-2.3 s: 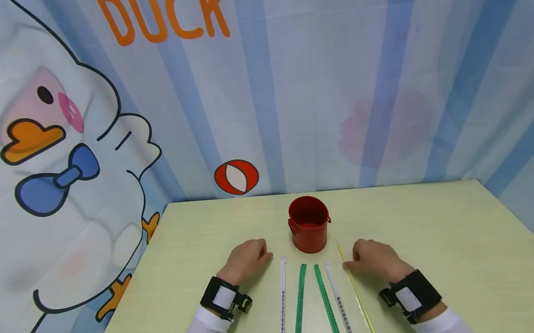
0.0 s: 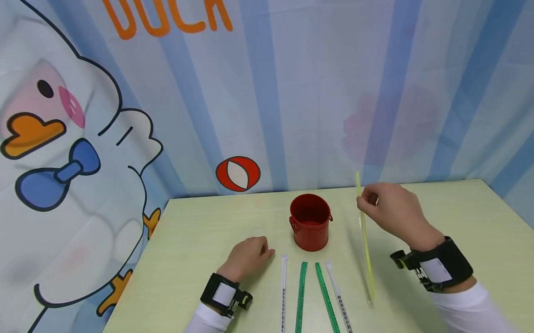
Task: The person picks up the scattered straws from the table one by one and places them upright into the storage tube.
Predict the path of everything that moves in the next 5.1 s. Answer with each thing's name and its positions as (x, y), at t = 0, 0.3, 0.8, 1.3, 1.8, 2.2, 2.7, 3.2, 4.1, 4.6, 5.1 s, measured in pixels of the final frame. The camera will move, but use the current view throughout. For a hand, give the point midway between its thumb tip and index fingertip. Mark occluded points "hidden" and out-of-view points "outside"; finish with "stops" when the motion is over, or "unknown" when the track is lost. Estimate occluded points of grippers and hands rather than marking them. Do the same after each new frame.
yellow wrapped straw: (365, 237) (367, 214) (370, 175) (363, 157) (345, 170) (337, 180) (332, 190) (330, 193) (324, 186) stops
right hand: (354, 202) (362, 182) (374, 151) (372, 139) (351, 152) (340, 163) (335, 171) (331, 177) (336, 184) (335, 215) (343, 232)

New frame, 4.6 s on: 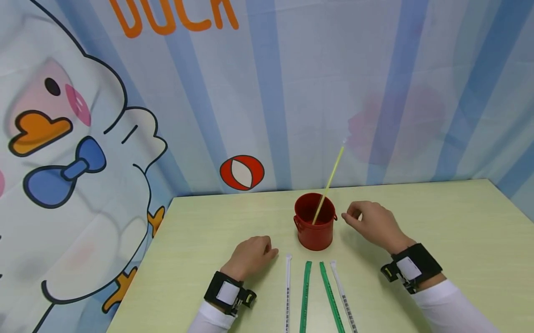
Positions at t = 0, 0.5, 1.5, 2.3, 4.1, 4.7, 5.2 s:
left hand: (273, 247) (273, 247) (273, 247) (281, 252) (287, 268) (283, 269) (282, 269)
right hand: (340, 214) (348, 232) (351, 244) stops

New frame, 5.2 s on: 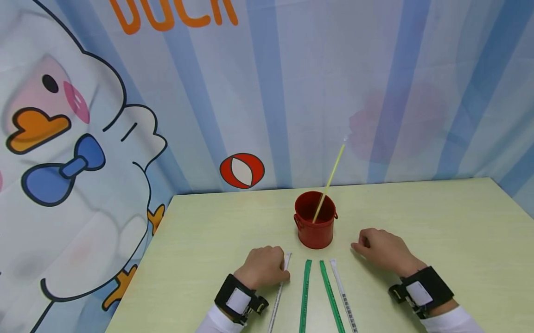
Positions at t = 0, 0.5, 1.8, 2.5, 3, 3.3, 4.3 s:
white paper-wrapped straw: (279, 293) (278, 288) (275, 271) (276, 237) (276, 214) (273, 201) (280, 184)
left hand: (282, 267) (280, 259) (274, 230) (268, 203) (265, 187) (257, 179) (265, 170)

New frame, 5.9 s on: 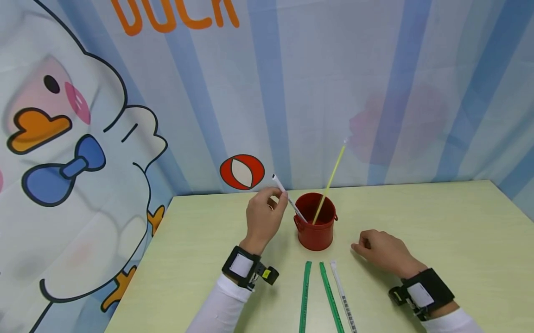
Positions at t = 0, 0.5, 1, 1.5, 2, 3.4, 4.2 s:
left hand: (284, 193) (287, 196) (283, 199) (280, 212) (276, 236) unknown

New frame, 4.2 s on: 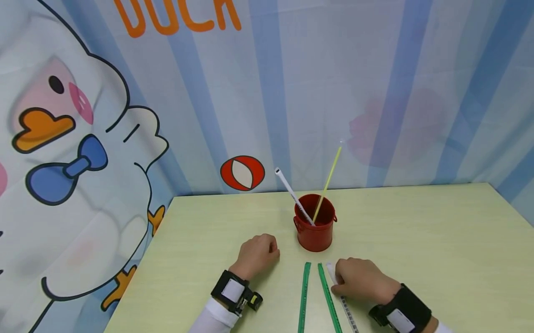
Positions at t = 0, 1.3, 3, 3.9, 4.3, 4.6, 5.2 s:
white paper-wrapped straw: (344, 301) (346, 288) (352, 270) (344, 230) (342, 206) (340, 199) (341, 180)
right hand: (331, 279) (335, 266) (342, 237) (342, 204) (342, 187) (342, 179) (344, 166)

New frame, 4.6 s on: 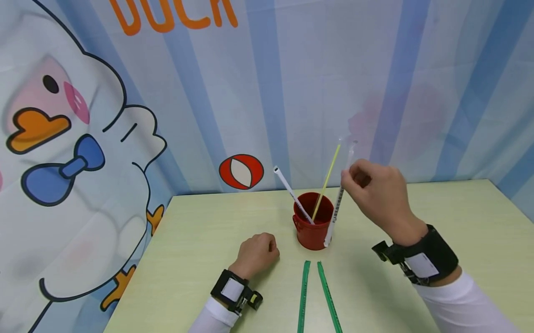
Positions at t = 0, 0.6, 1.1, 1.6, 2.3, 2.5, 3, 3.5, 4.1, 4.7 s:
white paper-wrapped straw: (339, 197) (340, 178) (342, 172) (340, 175) (333, 190) (331, 194) (329, 198) stops
right hand: (341, 177) (342, 164) (345, 158) (344, 160) (334, 176) (331, 181) (328, 187) (325, 192) (328, 195) (342, 210)

